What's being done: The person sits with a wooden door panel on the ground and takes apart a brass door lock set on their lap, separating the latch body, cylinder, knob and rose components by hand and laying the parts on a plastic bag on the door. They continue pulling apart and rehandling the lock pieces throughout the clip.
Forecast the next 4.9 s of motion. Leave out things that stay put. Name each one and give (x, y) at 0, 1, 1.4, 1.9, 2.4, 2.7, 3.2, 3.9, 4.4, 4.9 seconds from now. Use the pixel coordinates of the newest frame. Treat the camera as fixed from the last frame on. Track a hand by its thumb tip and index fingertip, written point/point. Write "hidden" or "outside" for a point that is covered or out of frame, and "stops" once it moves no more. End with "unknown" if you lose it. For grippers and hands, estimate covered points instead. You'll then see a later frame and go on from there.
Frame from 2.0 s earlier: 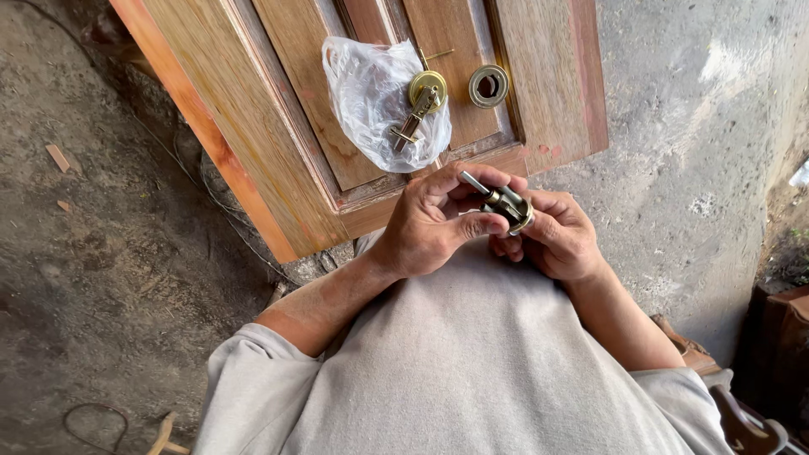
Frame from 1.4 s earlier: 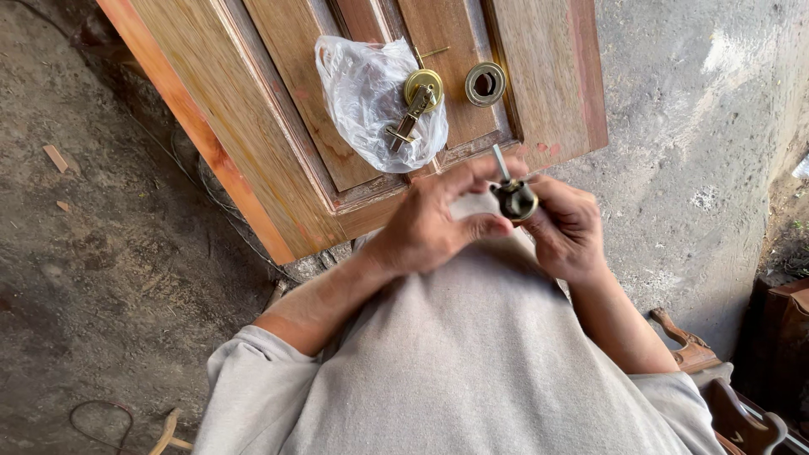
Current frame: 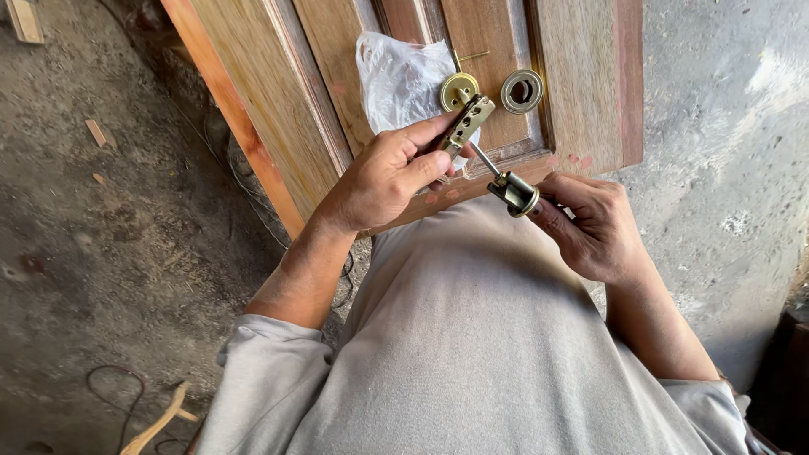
brass lock cylinder with key: (516, 193) (518, 179) (520, 189) (515, 190) (514, 199) (510, 180) (510, 176) (507, 196) (510, 196) (519, 213)
metal latch bolt: (463, 128) (494, 159) (478, 182) (475, 183) (484, 173) (471, 174) (467, 196) (471, 177) (475, 197) (478, 228)
left hand: (442, 158)/(467, 120) (479, 195)/(489, 139) (483, 169)/(500, 152) (484, 166)/(512, 151) (500, 179)/(513, 184) (496, 149)/(501, 173) (491, 152)/(514, 161) (496, 170)/(499, 193) (510, 216)/(524, 198) (474, 197)/(531, 183)
right hand: (526, 201)/(528, 200) (538, 195)/(526, 203) (542, 203)/(527, 215) (528, 200)/(534, 214) (521, 204)/(531, 206) (523, 185)/(535, 184) (529, 183)/(535, 178) (526, 196)/(532, 185) (532, 207)/(535, 198) (542, 216)/(545, 202)

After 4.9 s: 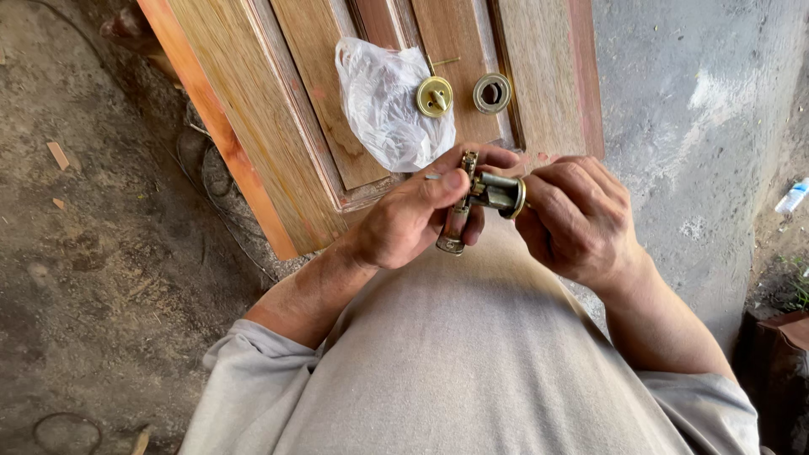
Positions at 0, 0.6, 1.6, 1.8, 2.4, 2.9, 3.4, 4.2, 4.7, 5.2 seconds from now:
brass lock cylinder with key: (498, 193) (478, 225) (462, 243) (454, 244) (447, 248) (433, 261) (437, 257) (426, 258) stops
metal latch bolt: (460, 205) (441, 250) (432, 266) (425, 265) (420, 266) (410, 270) (414, 270) (404, 267) stops
left hand: (455, 174)/(507, 165) (458, 208)/(478, 198) (441, 229)/(476, 226) (440, 219)/(472, 223) (467, 272)/(471, 235) (457, 287)/(455, 252) (461, 284)/(458, 253) (448, 288)/(443, 250) stops
right hand: (519, 198)/(521, 182) (508, 228)/(504, 216) (490, 256)/(499, 243) (480, 260)/(490, 249) (478, 260)/(492, 243) (479, 275)/(476, 253) (483, 272)/(478, 251) (475, 274)/(461, 241) stops

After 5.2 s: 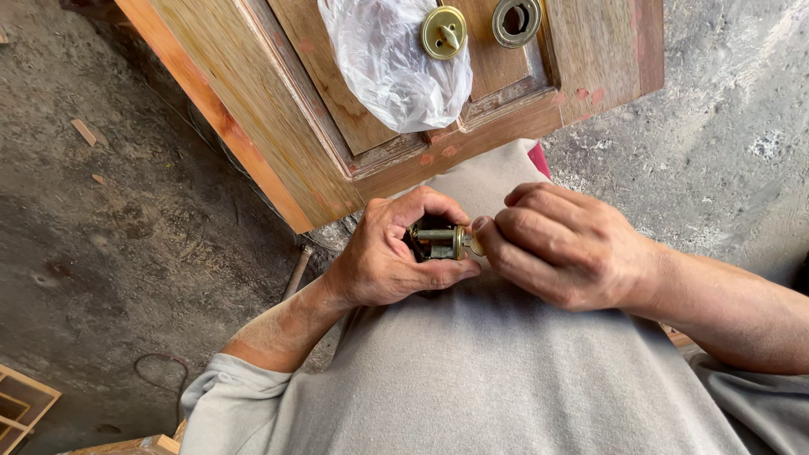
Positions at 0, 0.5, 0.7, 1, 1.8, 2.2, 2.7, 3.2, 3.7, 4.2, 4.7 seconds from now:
brass lock cylinder with key: (441, 241) (444, 238) (448, 236) (454, 228) (486, 229) (462, 233) (447, 202) (466, 232) (458, 263) (463, 259) (458, 255)
metal latch bolt: (416, 250) (416, 247) (420, 245) (424, 238) (444, 272) (438, 286) (422, 250) (441, 284) (438, 311) (438, 305) (435, 302)
left hand: (470, 272)/(463, 228) (477, 272)/(464, 224) (480, 272)/(470, 228) (495, 258)/(472, 209) (463, 222)/(475, 216) (500, 273)/(464, 214) (471, 232)/(448, 187) (491, 259)/(470, 221) (488, 296)/(462, 252) (487, 308)/(458, 255) (483, 303)/(455, 255)
right hand: (493, 257)/(482, 228) (498, 247)/(484, 219) (501, 255)/(490, 224) (497, 229)/(489, 205) (513, 221)/(499, 205) (496, 229)/(488, 212) (481, 217)/(485, 192) (505, 237)/(530, 223) (501, 274)/(525, 246) (509, 265)/(534, 243) (506, 276)/(525, 251)

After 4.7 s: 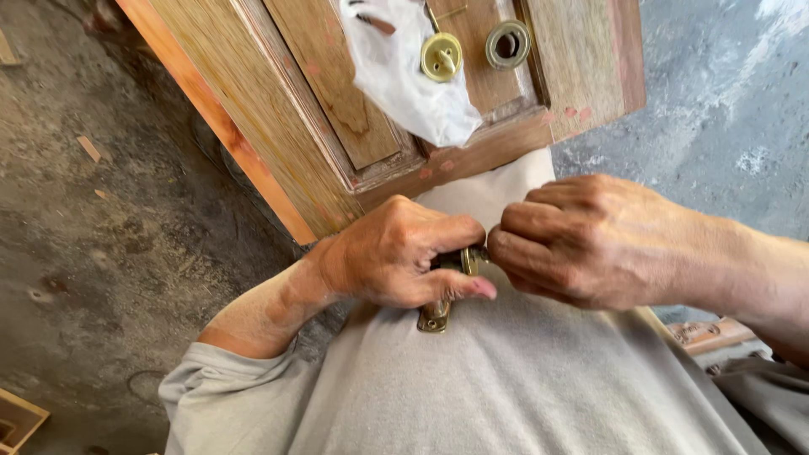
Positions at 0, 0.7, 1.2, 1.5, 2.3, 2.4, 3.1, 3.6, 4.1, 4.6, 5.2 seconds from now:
brass lock cylinder with key: (458, 260) (445, 258) (440, 238) (441, 233) (450, 218) (450, 210) (515, 120) (524, 107) (522, 109) (507, 144) (488, 191)
metal latch bolt: (436, 305) (429, 305) (415, 286) (415, 283) (419, 271) (422, 261) (428, 109) (417, 73) stops
left hand: (481, 305)/(454, 261) (474, 295)/(452, 260) (451, 263)/(453, 250) (446, 250)/(453, 246) (440, 216)/(468, 223) (440, 209)/(469, 212) (461, 55)/(440, 61) (489, 105)/(486, 82) (494, 113)/(496, 98) (511, 176)/(518, 108) (510, 217)/(509, 166)
right hand: (503, 280)/(520, 256) (487, 271)/(506, 249) (469, 252)/(483, 233) (475, 247)/(479, 225) (473, 217)/(493, 218) (476, 205)/(495, 206) (556, 115)/(552, 140) (563, 110)/(552, 129) (562, 114)/(553, 138) (524, 178)/(539, 127) (520, 182)/(533, 170)

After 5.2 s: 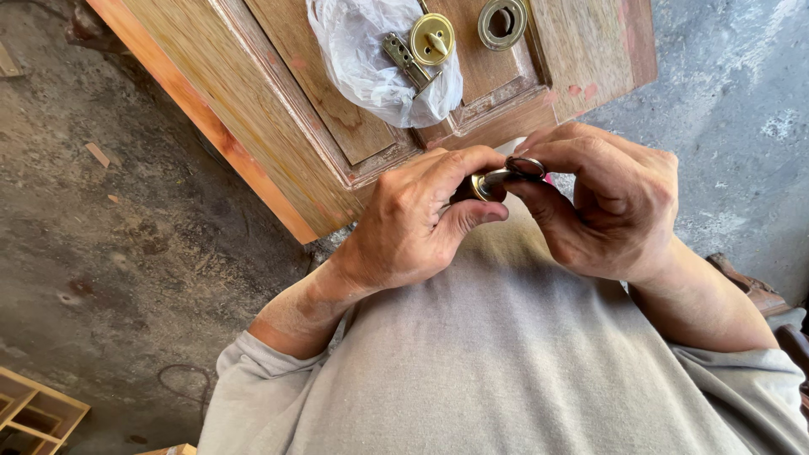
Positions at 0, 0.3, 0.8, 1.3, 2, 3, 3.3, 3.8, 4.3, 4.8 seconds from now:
brass lock cylinder with key: (482, 187) (471, 196) (465, 228) (464, 223) (482, 230) (475, 254) (471, 251) (465, 251) (489, 210) (498, 202)
left hand: (506, 214)/(503, 160) (491, 226)/(483, 172) (479, 261)/(479, 205) (469, 255)/(483, 198) (488, 254)/(467, 225) (498, 252)/(451, 240) (488, 257)/(453, 236) (486, 260)/(454, 235) (474, 236)/(474, 189) (472, 213)/(477, 184)
right hand: (515, 176)/(528, 163) (499, 179)/(510, 165) (498, 226)/(505, 209) (498, 237)/(508, 216) (514, 228)/(497, 203) (488, 260)/(514, 263) (484, 256)/(499, 253) (482, 251)/(505, 251) (531, 201)/(534, 230) (543, 189)/(530, 218)

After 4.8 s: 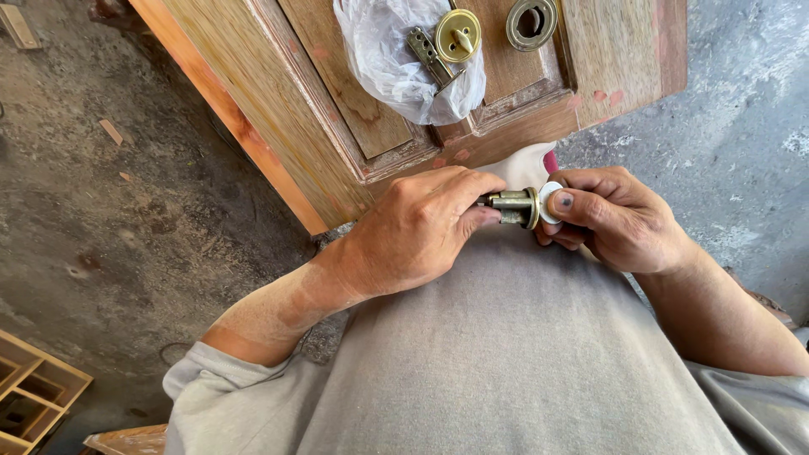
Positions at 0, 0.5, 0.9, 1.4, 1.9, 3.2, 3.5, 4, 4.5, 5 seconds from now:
brass lock cylinder with key: (516, 207) (504, 206) (497, 205) (536, 207) (556, 180) (531, 204) (514, 193) (477, 150) (478, 161) (472, 161)
left hand: (490, 217)/(497, 189) (479, 205)/(487, 183) (471, 203)/(479, 182) (509, 235)/(511, 196) (528, 196)/(541, 157) (511, 173)/(552, 188) (491, 157)/(532, 178) (443, 118)/(487, 132) (440, 134)/(480, 136) (464, 165)/(498, 121)
right hand: (561, 196)/(546, 225) (545, 202)/(531, 225) (534, 209)/(540, 234) (571, 190)/(554, 211) (587, 178)/(558, 211) (544, 227)/(520, 228) (535, 220)/(513, 226) (505, 191)/(479, 218) (512, 185)/(491, 208) (496, 191)/(509, 198)

